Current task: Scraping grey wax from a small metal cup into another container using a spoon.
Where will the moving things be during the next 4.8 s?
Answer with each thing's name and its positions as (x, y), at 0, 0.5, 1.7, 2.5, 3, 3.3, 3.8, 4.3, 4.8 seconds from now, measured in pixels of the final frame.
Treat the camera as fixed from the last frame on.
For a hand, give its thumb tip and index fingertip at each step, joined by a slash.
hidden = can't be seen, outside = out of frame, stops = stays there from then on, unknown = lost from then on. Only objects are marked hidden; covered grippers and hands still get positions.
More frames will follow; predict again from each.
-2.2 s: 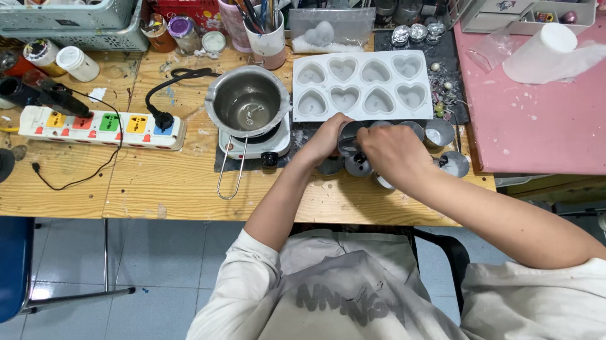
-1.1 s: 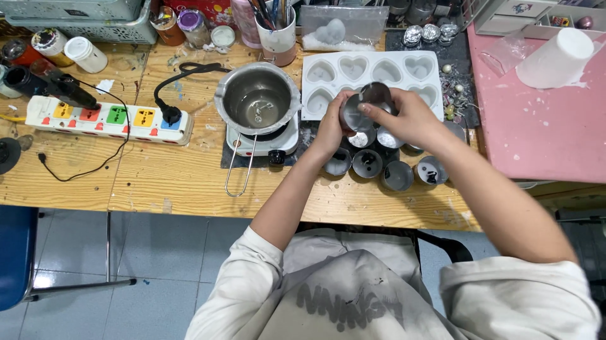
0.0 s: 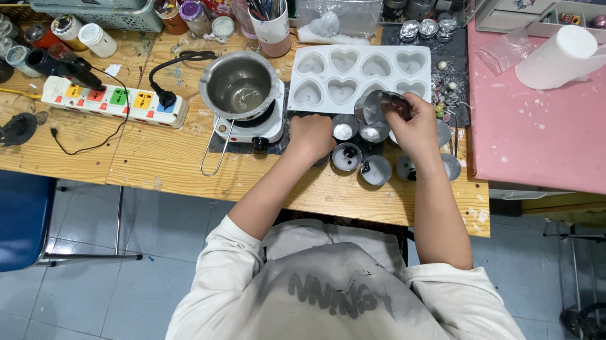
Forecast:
small metal cup: (375, 109) (372, 110) (352, 120) (337, 112) (327, 114) (335, 123) (337, 123) (341, 128) (329, 104)
metal spoon: (396, 102) (392, 103) (374, 112) (340, 113) (329, 108) (334, 117) (328, 124) (334, 131) (330, 101)
left hand: (327, 142)/(320, 140) (261, 81)/(259, 79) (344, 90)/(365, 104) (318, 97)/(346, 98) (308, 97)/(334, 100) (322, 97)/(344, 110) (333, 101)/(343, 115) (338, 105)/(348, 122) (308, 90)/(329, 93)
right hand: (384, 105)/(387, 108) (382, 107)/(386, 109) (374, 114)/(378, 111) (349, 118)/(364, 126) (348, 121)/(350, 120) (352, 127)/(354, 124) (351, 131)/(354, 131) (357, 139)/(358, 138) (332, 106)/(353, 124)

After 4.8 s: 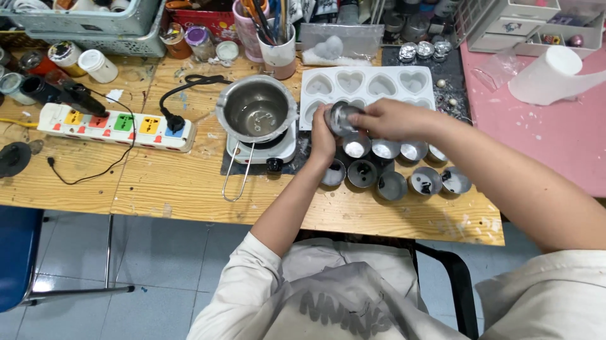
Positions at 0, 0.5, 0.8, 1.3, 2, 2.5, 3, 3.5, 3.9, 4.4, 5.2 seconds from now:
small metal cup: (342, 119) (346, 124) (348, 126) (352, 131) (349, 122) (350, 129) (353, 127) (353, 126) (350, 116) stops
metal spoon: (347, 116) (287, 92) (290, 86) (295, 83) (351, 114) (355, 127) (362, 127) (363, 121) (328, 84) (280, 82) (349, 106)
left hand: (321, 106)/(341, 108) (339, 111)/(346, 121) (338, 110)/(345, 123) (334, 107)/(351, 120) (334, 103)/(356, 110) (333, 109)/(355, 117) (338, 114)/(359, 113) (342, 124)/(359, 109) (325, 105)/(341, 94) (338, 111)/(349, 120) (333, 108)/(352, 103)
right hand: (351, 120)/(370, 137) (285, 112)/(304, 84) (277, 99)/(309, 84) (283, 93)/(312, 80) (373, 127)/(374, 121) (371, 135)/(369, 130) (361, 131)/(366, 133) (360, 127)/(365, 145) (325, 88)/(342, 102) (268, 103)/(300, 76) (378, 111)/(377, 108)

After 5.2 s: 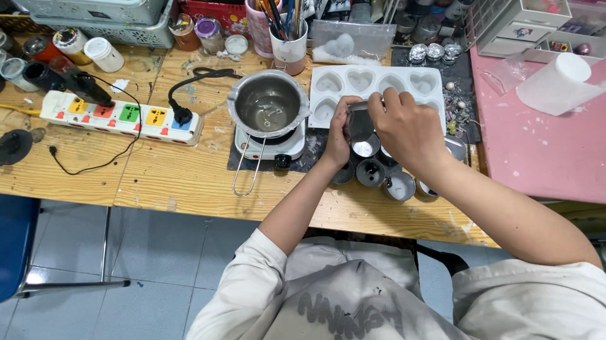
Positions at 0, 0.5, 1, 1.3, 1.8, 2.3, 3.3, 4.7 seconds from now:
metal spoon: (361, 108) (361, 115) (375, 117) (380, 121) (363, 118) (361, 123) (364, 124) (310, 83)
left hand: (343, 109)/(361, 104) (342, 111)/(358, 109) (342, 114)/(363, 109) (344, 108)/(369, 106) (337, 112)/(359, 106) (336, 111)/(359, 111) (348, 108)/(361, 118) (343, 110)/(359, 106)
right hand: (390, 113)/(389, 110) (383, 123)/(383, 117) (390, 123)/(406, 123) (397, 125)/(412, 128) (386, 131)/(387, 128) (378, 133)/(377, 132) (373, 139)/(374, 142) (316, 81)/(329, 75)

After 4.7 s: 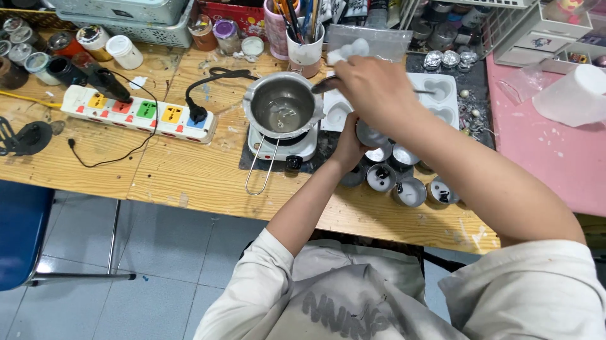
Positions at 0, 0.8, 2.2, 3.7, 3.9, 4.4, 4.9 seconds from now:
small metal cup: (371, 132) (365, 120) (369, 137) (370, 130) stops
metal spoon: (327, 85) (370, 117) (366, 136) (322, 86) (368, 102) (382, 123) (374, 121)
left hand: (356, 113)/(372, 110) (344, 109)/(367, 106) (367, 114)/(380, 126) (358, 114)/(371, 118) (353, 107)/(375, 109) (349, 112)/(377, 108) (348, 113)/(375, 110)
right hand: (333, 83)/(345, 78) (392, 130)/(393, 129) (384, 145)/(387, 144) (325, 85)/(342, 78) (381, 100)/(390, 99) (405, 131)/(408, 129) (398, 135)/(398, 132)

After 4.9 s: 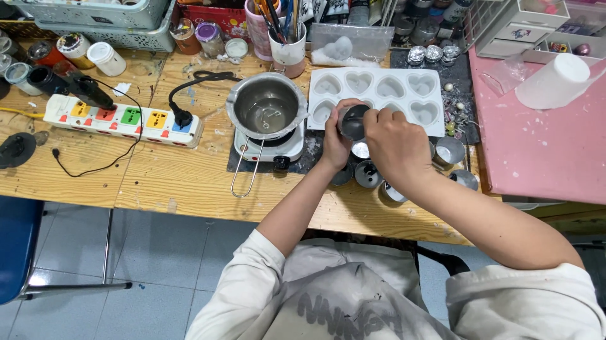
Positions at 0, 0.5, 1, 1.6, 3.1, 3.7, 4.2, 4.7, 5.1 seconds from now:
metal spoon: (357, 116) (359, 115) (357, 128) (360, 122) (294, 84) (364, 108) (357, 117) (351, 116) (349, 126)
left hand: (332, 109)/(359, 105) (336, 108)/(360, 107) (347, 106)/(365, 114) (342, 105)/(362, 114) (338, 107)/(352, 106) (336, 102)/(362, 104) (328, 105)/(357, 106) (325, 109)/(350, 106) (334, 107)/(356, 114)
right hand: (382, 129)/(381, 126) (379, 129)/(378, 126) (370, 134)/(373, 132) (372, 135)/(374, 135) (293, 88)/(298, 73) (381, 113)/(396, 117) (382, 128)/(382, 127) (372, 130)/(372, 128) (369, 131)/(369, 129)

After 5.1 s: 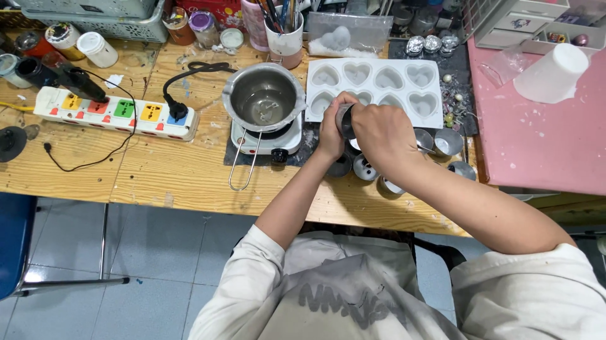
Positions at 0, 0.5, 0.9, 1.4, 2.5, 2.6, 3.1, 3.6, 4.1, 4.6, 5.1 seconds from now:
small metal cup: (347, 120) (351, 121) (350, 123) (353, 131) (347, 110) (350, 113) (349, 116) (352, 115) (349, 114) (346, 117) (351, 122)
metal spoon: (348, 118) (353, 113) (352, 115) (349, 132) (347, 99) (328, 83) (296, 79) (375, 101) (353, 110) (352, 107) (357, 109)
left hand: (333, 99)/(355, 107) (338, 99)/(358, 106) (340, 100)/(358, 110) (354, 112)/(362, 124) (328, 100)/(345, 106) (330, 100)/(347, 105) (332, 99)/(350, 95) (331, 98)/(359, 99) (330, 101)/(352, 101) (324, 101)/(350, 104) (336, 102)/(355, 109)
right hand: (368, 123)/(368, 122) (369, 127)/(369, 126) (369, 131)/(369, 129) (372, 135)/(375, 136) (349, 98)/(363, 119) (329, 86)/(346, 102) (292, 88)/(309, 73) (386, 102)/(402, 106) (376, 115)/(377, 111) stops

